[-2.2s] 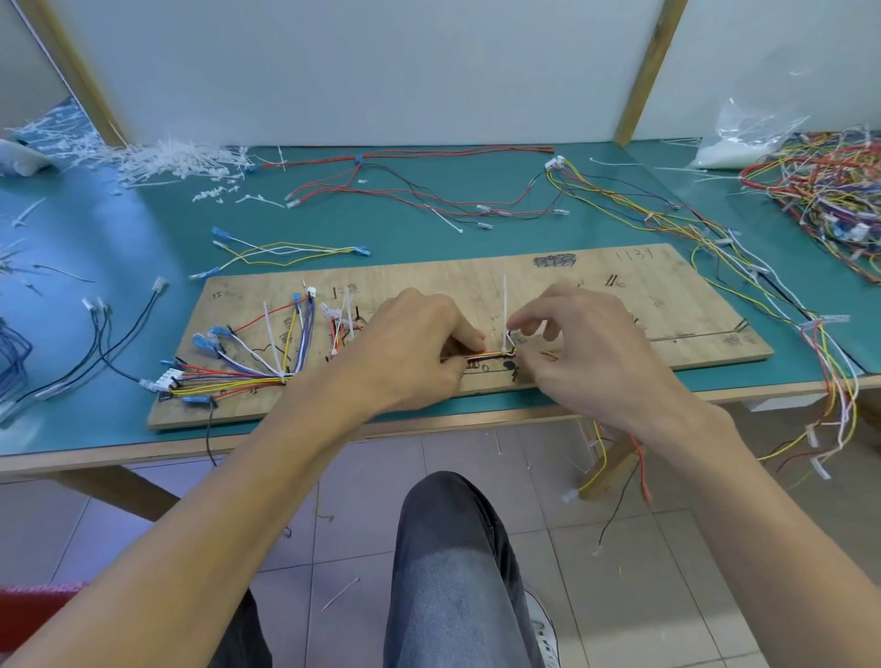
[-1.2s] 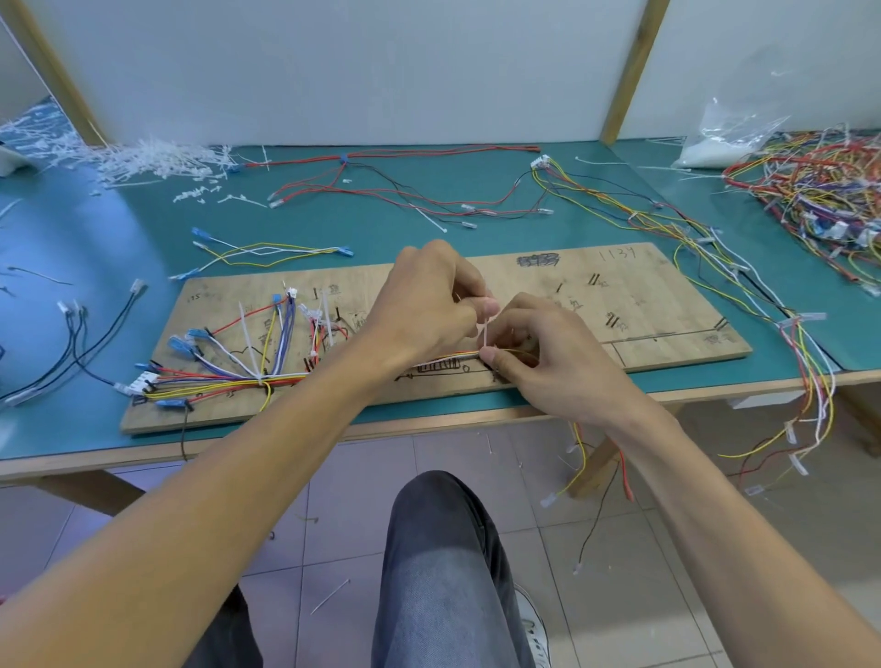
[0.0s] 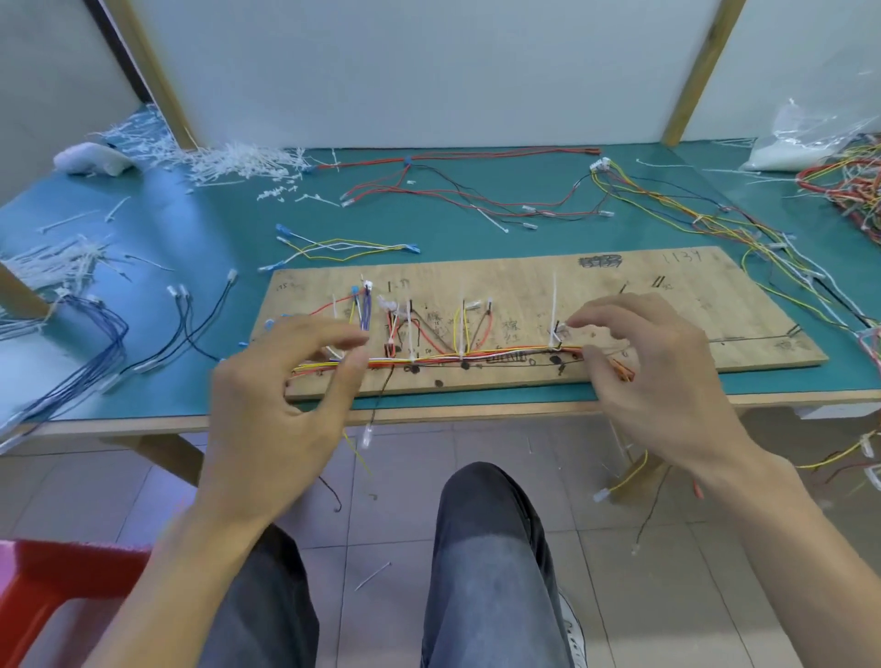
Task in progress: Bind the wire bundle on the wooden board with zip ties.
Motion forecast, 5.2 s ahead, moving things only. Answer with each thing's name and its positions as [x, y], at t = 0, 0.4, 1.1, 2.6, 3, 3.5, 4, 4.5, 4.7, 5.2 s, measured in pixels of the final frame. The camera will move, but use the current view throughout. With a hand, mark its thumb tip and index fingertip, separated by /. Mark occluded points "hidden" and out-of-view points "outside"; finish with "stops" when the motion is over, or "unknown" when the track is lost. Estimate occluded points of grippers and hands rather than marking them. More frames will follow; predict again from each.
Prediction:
left hand: [361, 349]/[365, 338] [298, 456]/[285, 470] [314, 460]/[320, 475] [398, 371]/[395, 387] [393, 380]/[386, 398] [414, 378]/[406, 395] [408, 387]/[408, 398] [401, 387]/[410, 384] [395, 392]/[400, 396] [434, 373]/[422, 378]
right hand: [597, 350]/[573, 327] [406, 473]/[407, 453] [374, 488]/[381, 520] [550, 357]/[547, 362] [561, 351]/[553, 339] [571, 362]/[564, 343] [569, 371]/[559, 356] [573, 371]/[562, 354] [576, 370]/[568, 350] [572, 368]/[559, 338]

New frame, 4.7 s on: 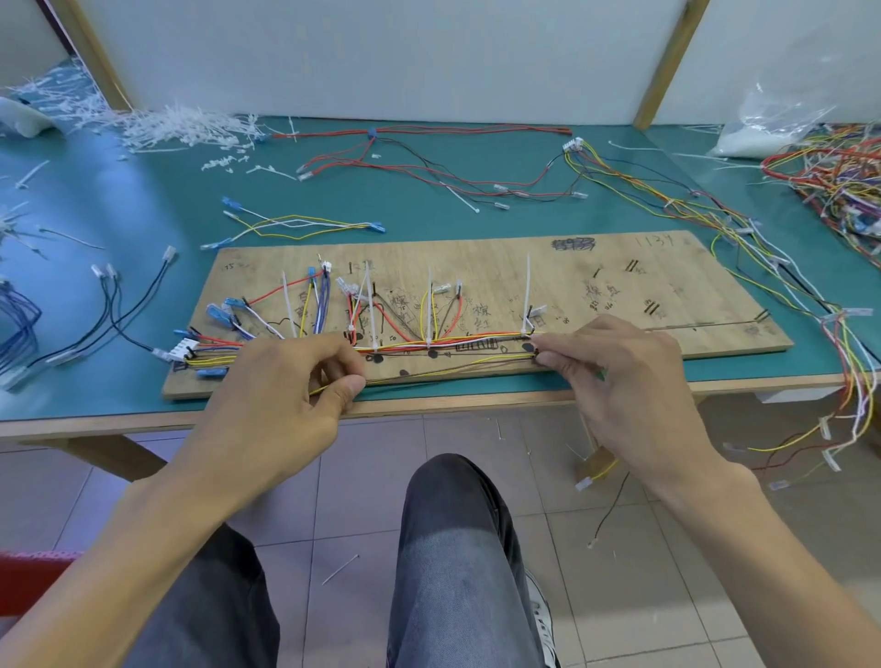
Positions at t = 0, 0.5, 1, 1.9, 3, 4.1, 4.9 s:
white zip tie: [464, 200] [464, 200] [464, 200] [464, 200] [456, 195] [405, 362] [401, 393]
left hand: [357, 384]/[362, 388] [399, 362]/[386, 368] [371, 367]/[361, 376] [380, 350]/[355, 374] [392, 351]/[358, 370] [393, 364]/[381, 376] [396, 349]/[400, 359]
right hand: [550, 358]/[542, 337] [547, 355]/[534, 324] [547, 358]/[531, 329] [550, 359]/[530, 355] [478, 212]/[477, 215] [432, 292]/[400, 292] [417, 335]/[408, 313]

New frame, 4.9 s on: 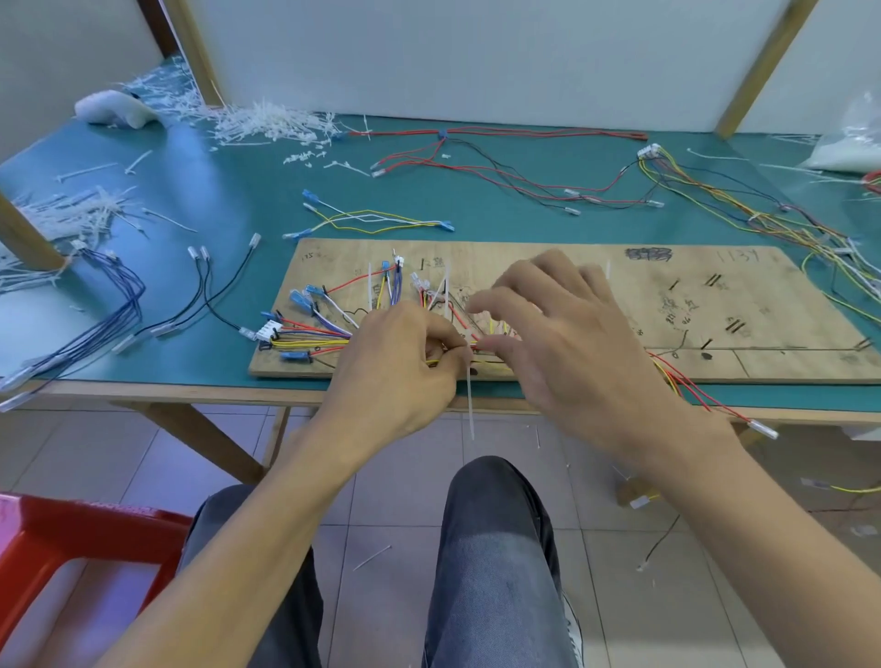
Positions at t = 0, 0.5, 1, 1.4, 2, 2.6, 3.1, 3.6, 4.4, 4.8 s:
multicolored wire bundle: [485, 347] [500, 345] stops
white zip tie: [469, 390] [471, 366] [481, 351] [473, 350] [474, 361] [476, 362] [478, 362] [482, 361] [476, 370] [464, 351]
left hand: [468, 346]/[471, 357] [472, 345]/[472, 361] [481, 350]/[480, 360] [469, 350]/[464, 373] [472, 355]/[476, 361] [470, 354]/[478, 360] [470, 358]/[466, 374] [479, 365]/[483, 364] [466, 356]/[480, 352] [485, 329]/[483, 339]
right hand: [491, 334]/[485, 312] [484, 406]/[473, 397] [491, 376]/[476, 384] [475, 364]/[462, 377] [480, 364]/[471, 382] [480, 368]/[473, 387] [478, 364]/[476, 385] [481, 359]/[477, 378] [481, 356]/[472, 357] [482, 358]/[470, 350]

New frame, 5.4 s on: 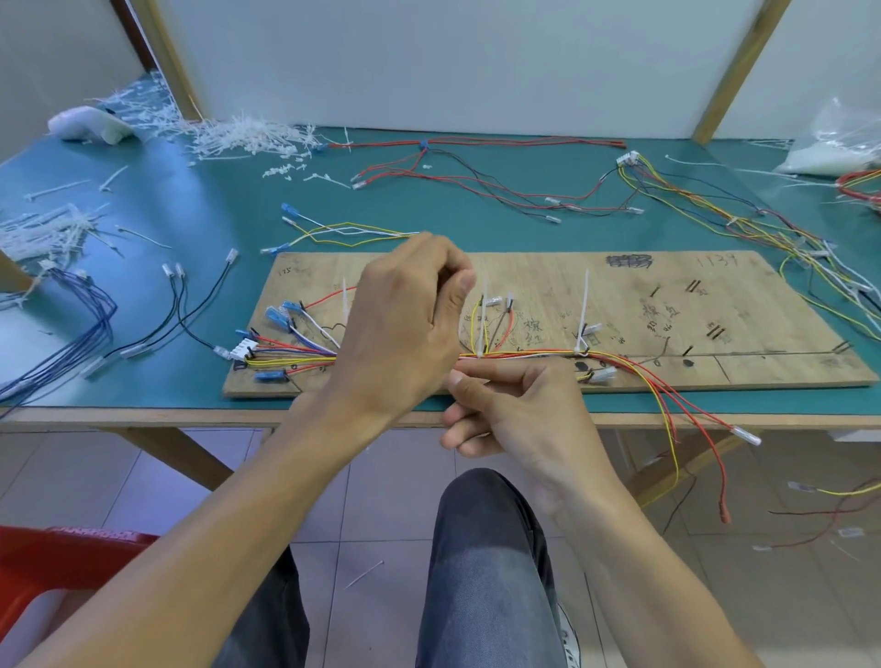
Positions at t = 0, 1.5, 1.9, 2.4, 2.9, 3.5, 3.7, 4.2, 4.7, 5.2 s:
multicolored wire bundle: [480, 355] [479, 357] [480, 358] [464, 360] [375, 366] [347, 361] [427, 360] [466, 358] [464, 365] [340, 367]
white zip tie: [457, 351] [310, 354] stops
left hand: [459, 269]/[458, 286] [371, 339]/[359, 275] [358, 336]/[354, 349] [336, 340]/[337, 354] [238, 345]/[242, 361] [258, 310]/[278, 289] [425, 327]/[440, 322] [480, 330]/[458, 301] [491, 338]/[481, 288] [527, 350]/[471, 302]
right hand: [451, 373]/[447, 372] [489, 355]/[510, 357] [570, 323]/[576, 321] [575, 335]/[562, 335] [497, 339]/[477, 342] [475, 358]/[494, 331] [493, 400]/[512, 366] [526, 366]/[538, 370] [533, 356]/[541, 336] [605, 363]/[603, 350]

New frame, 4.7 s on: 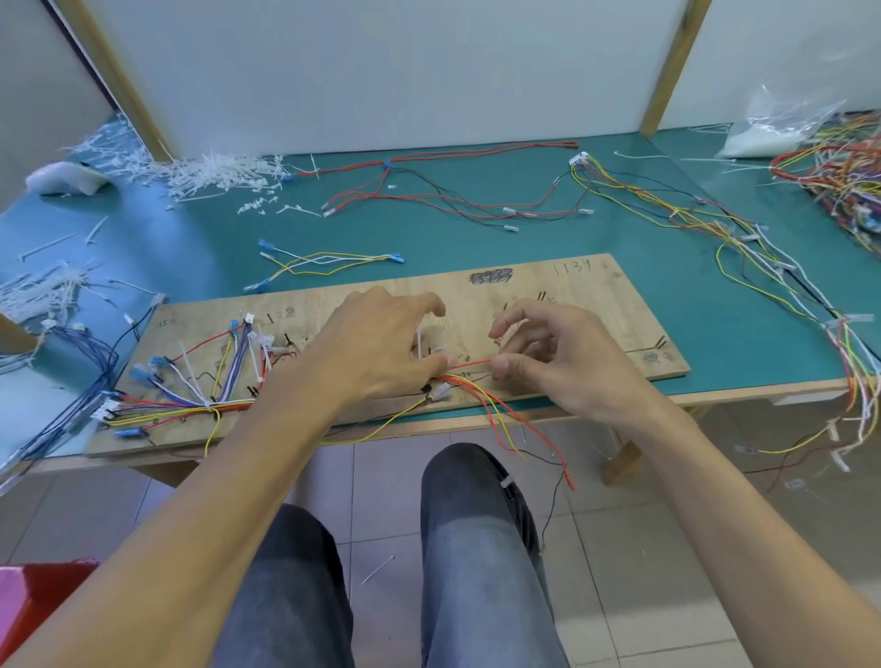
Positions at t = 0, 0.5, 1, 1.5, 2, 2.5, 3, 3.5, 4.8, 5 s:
multicolored wire bundle: [432, 380] [324, 394] stops
left hand: [455, 352]/[444, 307] [488, 359]/[437, 320] [494, 358]/[435, 330] [501, 358]/[434, 339] [511, 352]/[438, 330] [519, 353]/[445, 336] [499, 358]/[429, 345] [505, 359]/[429, 338] [519, 360]/[443, 345] [517, 360]/[441, 344]
right hand: [493, 364]/[497, 347] [557, 363]/[552, 353] [556, 339]/[555, 320] [558, 338]/[551, 325] [555, 334]/[550, 328] [561, 337]/[545, 329] [568, 342]/[574, 335] [574, 423]/[574, 436] [533, 280]/[540, 273] [524, 287]/[533, 278]

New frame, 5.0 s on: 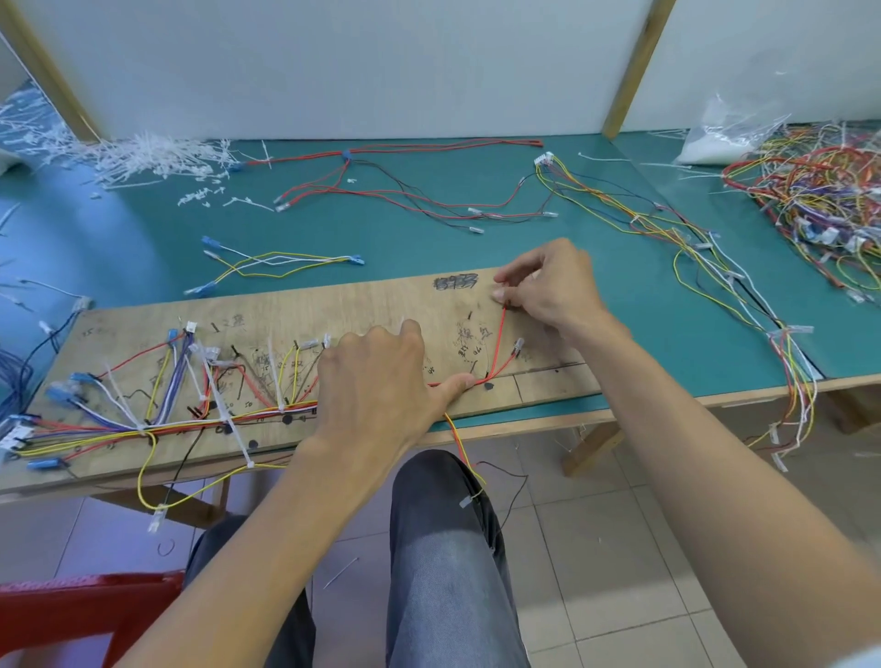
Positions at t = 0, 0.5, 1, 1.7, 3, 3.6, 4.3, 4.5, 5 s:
left hand: [483, 375]/[404, 360] [478, 376]/[401, 363] [481, 370]/[404, 364] [491, 373]/[408, 367] [485, 382]/[405, 372] [489, 371]/[409, 371] [491, 379]/[408, 366] [490, 378]/[407, 367] [485, 382]/[404, 378]
right hand: [490, 293]/[498, 285] [464, 462]/[484, 468] [501, 461]/[503, 476] [563, 352]/[578, 367] [622, 354]/[615, 346] [625, 350]/[625, 337] [655, 375]/[676, 356] [487, 490]/[497, 471] [493, 468]/[494, 495]

